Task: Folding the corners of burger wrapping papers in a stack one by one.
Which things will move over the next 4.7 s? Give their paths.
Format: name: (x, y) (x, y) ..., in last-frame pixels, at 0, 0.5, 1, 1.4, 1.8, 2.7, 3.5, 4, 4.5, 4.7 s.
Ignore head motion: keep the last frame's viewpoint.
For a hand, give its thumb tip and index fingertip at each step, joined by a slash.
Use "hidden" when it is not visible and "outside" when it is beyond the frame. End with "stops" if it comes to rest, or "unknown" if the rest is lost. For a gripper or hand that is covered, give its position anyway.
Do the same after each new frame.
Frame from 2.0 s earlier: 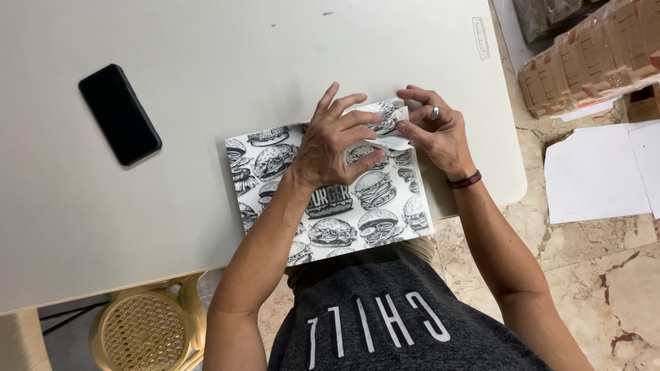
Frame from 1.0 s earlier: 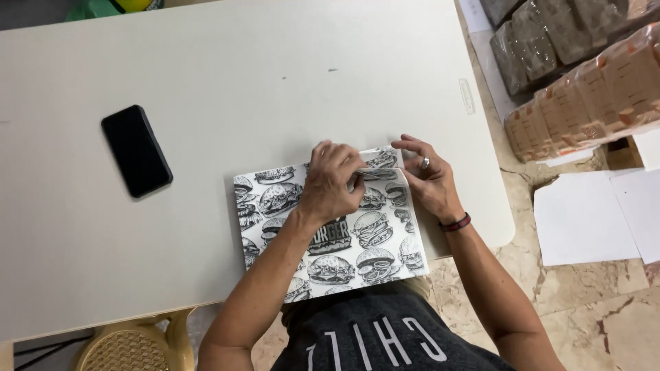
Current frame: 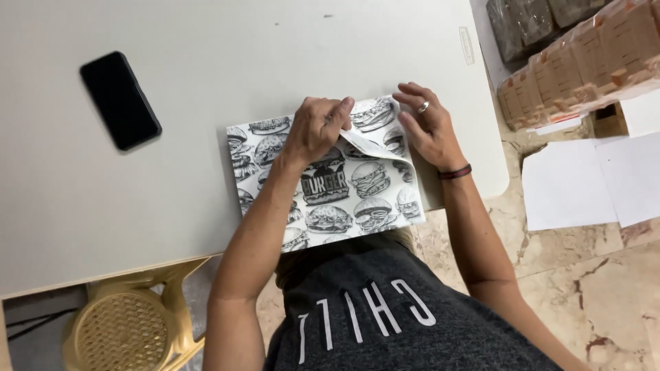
left hand: (349, 102)/(345, 133) (353, 113)/(344, 133) (356, 118)/(338, 133) (360, 122)/(349, 127) (360, 123)/(357, 117) (352, 107)/(343, 130) (358, 110)/(353, 106) (358, 115)/(344, 127) (357, 123)/(353, 115) (355, 121)/(351, 123)
right hand: (400, 113)/(394, 96) (396, 122)/(393, 100) (393, 120)/(387, 102) (394, 121)/(382, 104) (406, 120)/(381, 104) (409, 112)/(392, 99) (422, 106)/(397, 88) (404, 115)/(383, 104) (418, 111)/(396, 88) (418, 109)/(394, 95)

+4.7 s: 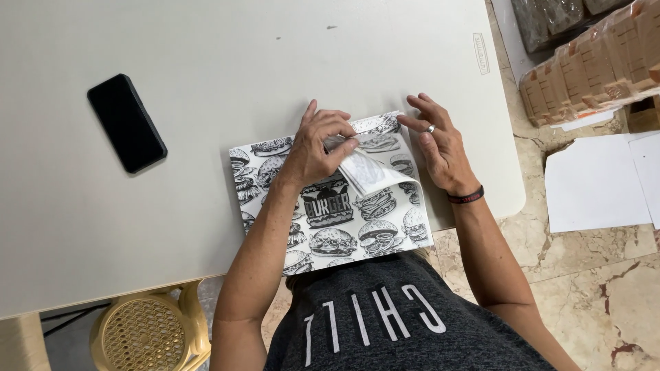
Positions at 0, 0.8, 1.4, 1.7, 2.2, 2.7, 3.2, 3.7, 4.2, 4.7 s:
left hand: (358, 143)/(355, 144) (362, 143)/(358, 129) (365, 141)/(349, 152) (365, 143)/(355, 133) (366, 137)/(346, 150) (362, 131)/(347, 144) (364, 138)/(346, 148) (364, 135)/(347, 153) (361, 131)/(351, 134) (363, 136)/(346, 149)
right hand: (423, 134)/(398, 117) (411, 140)/(387, 121) (406, 138)/(386, 124) (414, 134)/(390, 116) (408, 135)/(386, 124) (424, 127)/(396, 119) (407, 136)/(384, 125) (413, 132)/(393, 121) (423, 127)/(395, 117) (406, 137)/(384, 127)

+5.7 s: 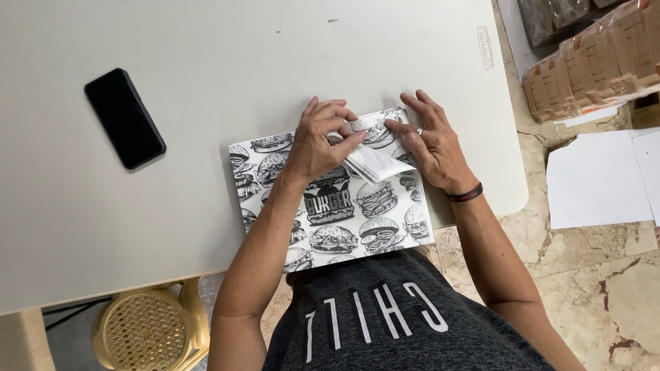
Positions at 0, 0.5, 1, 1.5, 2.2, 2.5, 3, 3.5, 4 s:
left hand: (364, 137)/(348, 145) (362, 131)/(345, 147) (362, 128)/(351, 126) (363, 134)/(347, 144) (364, 131)/(349, 145) (367, 136)/(352, 128) (362, 130)/(345, 146) (364, 133)/(346, 144) (363, 140)/(355, 131)
right hand: (410, 133)/(385, 122) (419, 125)/(395, 119) (427, 123)/(398, 113) (409, 132)/(386, 122) (417, 126)/(391, 120) (416, 130)/(392, 113) (422, 123)/(396, 114) (414, 128)/(391, 117) (430, 121)/(403, 102)

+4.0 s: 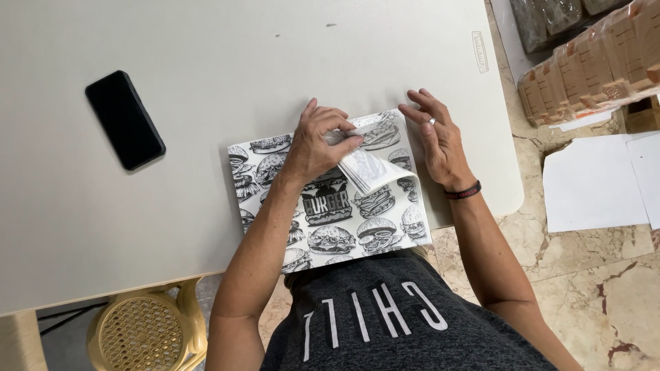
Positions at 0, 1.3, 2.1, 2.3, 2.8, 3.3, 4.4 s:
left hand: (362, 142)/(354, 132) (364, 134)/(348, 147) (363, 132)/(344, 148) (363, 134)/(345, 146) (363, 132)/(345, 147) (365, 135)/(354, 118) (363, 133)/(347, 146)
right hand: (427, 122)/(401, 104) (408, 131)/(387, 124) (410, 131)/(388, 124) (408, 133)/(386, 120) (413, 127)/(391, 120) (423, 123)/(398, 107) (414, 126)/(391, 119)

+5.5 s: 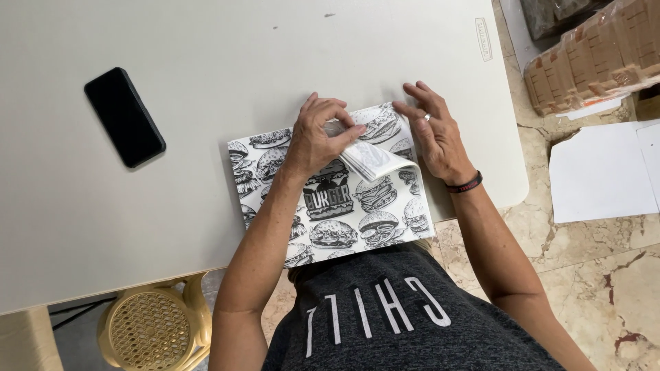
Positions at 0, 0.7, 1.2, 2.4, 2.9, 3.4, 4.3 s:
left hand: (363, 129)/(351, 130) (361, 124)/(348, 141) (367, 132)/(353, 111) (361, 127)/(347, 138) (365, 130)/(350, 140) (363, 133)/(352, 113) (364, 133)/(352, 135)

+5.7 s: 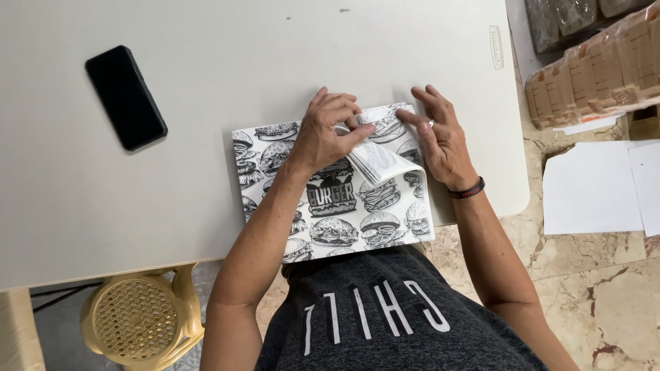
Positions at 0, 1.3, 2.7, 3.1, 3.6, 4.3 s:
left hand: (372, 129)/(354, 136) (370, 131)/(364, 128) (375, 137)/(375, 125) (366, 136)/(361, 136) (360, 111)/(375, 111) (368, 119)/(357, 142)
right hand: (422, 124)/(398, 112) (415, 130)/(407, 136) (403, 133)/(412, 137) (408, 127)/(410, 129) (417, 170)/(390, 145) (422, 126)/(407, 110)

